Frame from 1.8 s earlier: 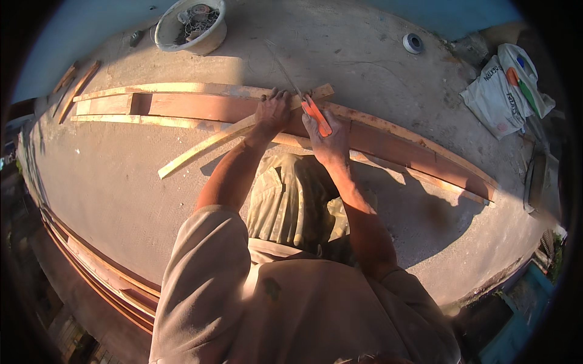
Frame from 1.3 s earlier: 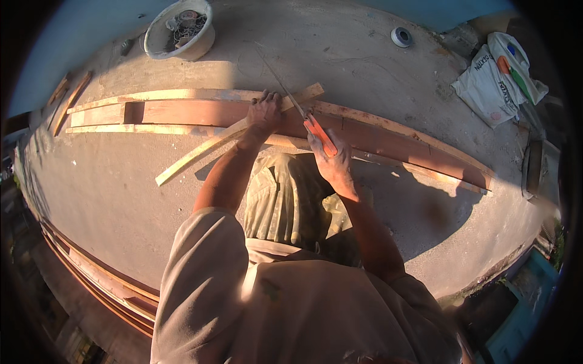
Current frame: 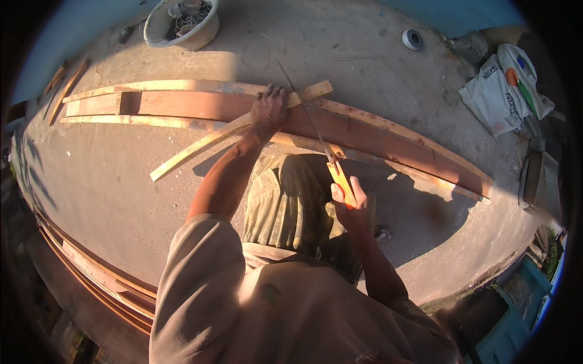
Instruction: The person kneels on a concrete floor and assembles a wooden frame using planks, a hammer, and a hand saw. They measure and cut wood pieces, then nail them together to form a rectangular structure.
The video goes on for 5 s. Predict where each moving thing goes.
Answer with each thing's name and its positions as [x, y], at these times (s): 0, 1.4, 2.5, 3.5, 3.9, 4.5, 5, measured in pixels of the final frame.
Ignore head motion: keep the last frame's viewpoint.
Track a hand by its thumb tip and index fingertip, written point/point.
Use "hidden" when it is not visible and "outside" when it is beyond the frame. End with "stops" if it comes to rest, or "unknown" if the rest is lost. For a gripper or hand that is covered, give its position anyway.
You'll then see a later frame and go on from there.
hand saw with orange handle: [320, 138] [322, 133] [302, 97] [312, 121] [309, 114] [328, 130] [345, 36]
long loose wooden stick: [235, 127] [238, 125] [236, 124] [235, 122] [234, 118] [220, 131] [223, 138]
right hand: [335, 184]/[340, 177] [339, 178]/[340, 173] [312, 139]/[319, 139] [325, 164]/[331, 161] [325, 161]/[332, 159] [353, 172]/[357, 164] [368, 72]/[368, 55]

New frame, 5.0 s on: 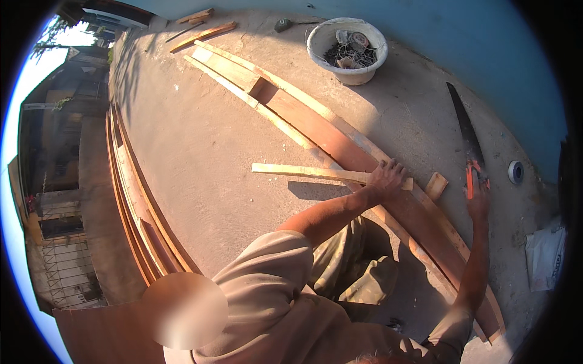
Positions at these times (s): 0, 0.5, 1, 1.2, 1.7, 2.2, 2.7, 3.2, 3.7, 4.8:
long loose wooden stick: [332, 175] [326, 169] [327, 162] [323, 159] [318, 151] [321, 155] [318, 160] [325, 161] [320, 158] [327, 169]
small wooden block: [436, 187] [453, 184] [462, 190] [482, 253] [471, 275] [461, 269] [460, 260] [455, 255] [450, 252] [453, 249]
left hand: [399, 182]/[401, 172] [398, 183]/[398, 170] [397, 184]/[396, 171] [396, 181]/[394, 166] [396, 178]/[393, 163] [398, 180]/[397, 163] [399, 183]/[397, 165] stops
right hand: [471, 186]/[478, 172] [420, 185]/[436, 182] [440, 180]/[461, 180] [467, 236]/[477, 235] [458, 257]/[463, 261] [458, 260]/[465, 262] [459, 259]/[469, 262] [453, 252]/[461, 255] [444, 247]/[455, 254] [454, 239]/[466, 240]

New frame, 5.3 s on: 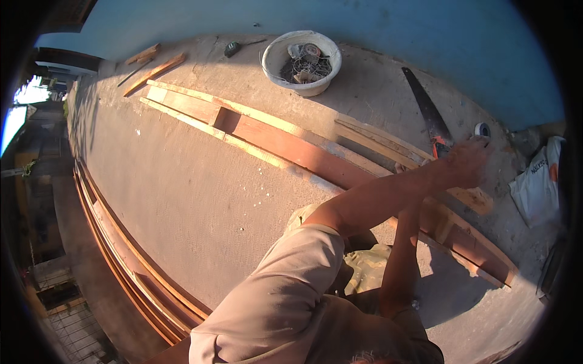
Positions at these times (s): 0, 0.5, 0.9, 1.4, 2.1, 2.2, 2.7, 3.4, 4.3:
long loose wooden stick: [414, 162] [400, 164] stops
claw hammer with wooden handle: [415, 303] [415, 303] [415, 303] [396, 314] [394, 312] [398, 305] [433, 287] [425, 306] [452, 255]
small metal nail: hidden hidden hidden hidden hidden hidden [271, 54] hidden [451, 197]
left hand: [477, 169]/[480, 145] [315, 76]/[312, 73] [287, 68]/[286, 68] [292, 79]/[291, 78] [278, 56]/[273, 54] [272, 51]/[265, 44] [271, 51]/[257, 42] [315, 302]/[320, 300] [449, 202]/[446, 202]
right hand: [423, 165]/[414, 159] [412, 170]/[406, 170] [441, 255]/[438, 259] [394, 310]/[397, 311] [385, 310]/[385, 318] [385, 302]/[385, 310] [416, 289]/[418, 289] [414, 298]/[409, 294] [435, 259]/[431, 262]

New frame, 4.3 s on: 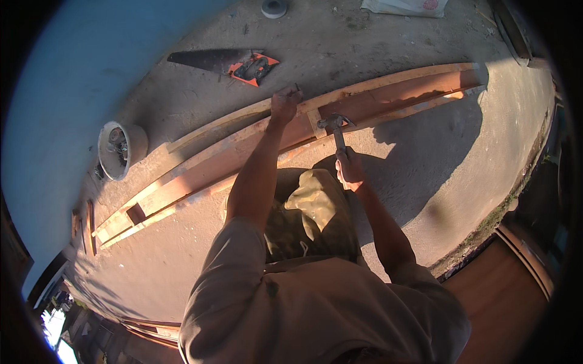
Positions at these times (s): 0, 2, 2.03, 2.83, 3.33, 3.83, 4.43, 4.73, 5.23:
claw hammer with wooden handle: [340, 139] outside [294, 27] [300, 63] outside [311, 18] [323, 20] [351, 21] [452, 35]
left hand: [299, 94]/[298, 97] [319, 126]/[297, 111] [320, 127]/[298, 111] [320, 128]/[299, 115] [320, 130]/[299, 116] [318, 131]/[297, 118] [316, 133]/[294, 119] [311, 131]/[291, 117] [312, 131]/[291, 115]
right hand: [339, 152]/[339, 158] [317, 33]/[316, 23] [320, 46]/[317, 37] [325, 69]/[322, 59] [334, 16]/[337, 12] [311, 39]/[313, 43] [312, 37]/[320, 34] [331, 36]/[336, 39] [426, 51]/[424, 56]

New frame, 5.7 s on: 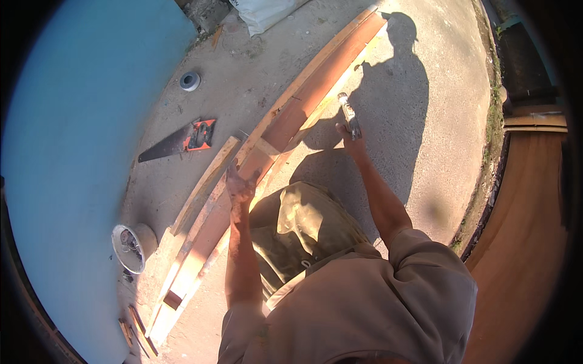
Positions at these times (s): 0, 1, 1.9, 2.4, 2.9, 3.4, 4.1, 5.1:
claw hammer with wooden handle: [350, 119] [284, 201] [320, 225] [318, 228] [219, 263] [240, 260] [145, 182] [145, 182]
left hand: [265, 168]/[239, 155] [247, 298]/[267, 290] [310, 322]/[304, 312] [304, 330]/[298, 319] [236, 318]/[233, 321] [250, 293]/[244, 296] [189, 230]/[171, 225] [298, 137]/[267, 120]
right hand: [343, 128]/[348, 130] [309, 289]/[304, 269] [328, 306]/[330, 289] [323, 305]/[318, 284] [355, 209]/[354, 199] [373, 212]/[372, 207] [415, 218]/[416, 209] [526, 178]/[523, 186]

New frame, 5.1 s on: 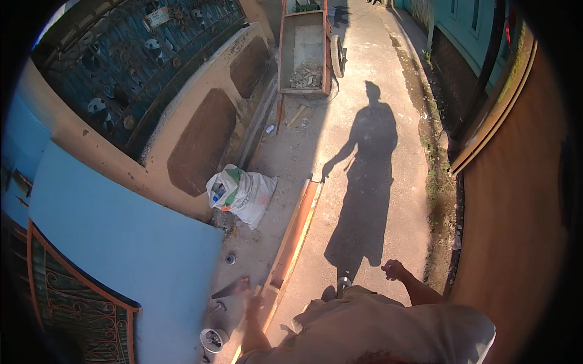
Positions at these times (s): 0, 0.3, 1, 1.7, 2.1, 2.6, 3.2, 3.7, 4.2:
left hand: [261, 298]/[258, 294] [284, 262]/[285, 264] [352, 101]/[351, 102] [355, 62]/[351, 64] [356, 42]/[353, 44] [358, 43]/[358, 45] [337, 33]/[336, 34] [315, 19]/[317, 24] [273, 28]/[272, 31]
right hand: [383, 268]/[386, 271] [385, 217]/[388, 221] [423, 144]/[425, 147] [418, 81]/[419, 84] [407, 51]/[408, 53] [382, 27]/[383, 28] [354, 22]/[352, 23] [312, 22]/[311, 23] [273, 25]/[273, 26]

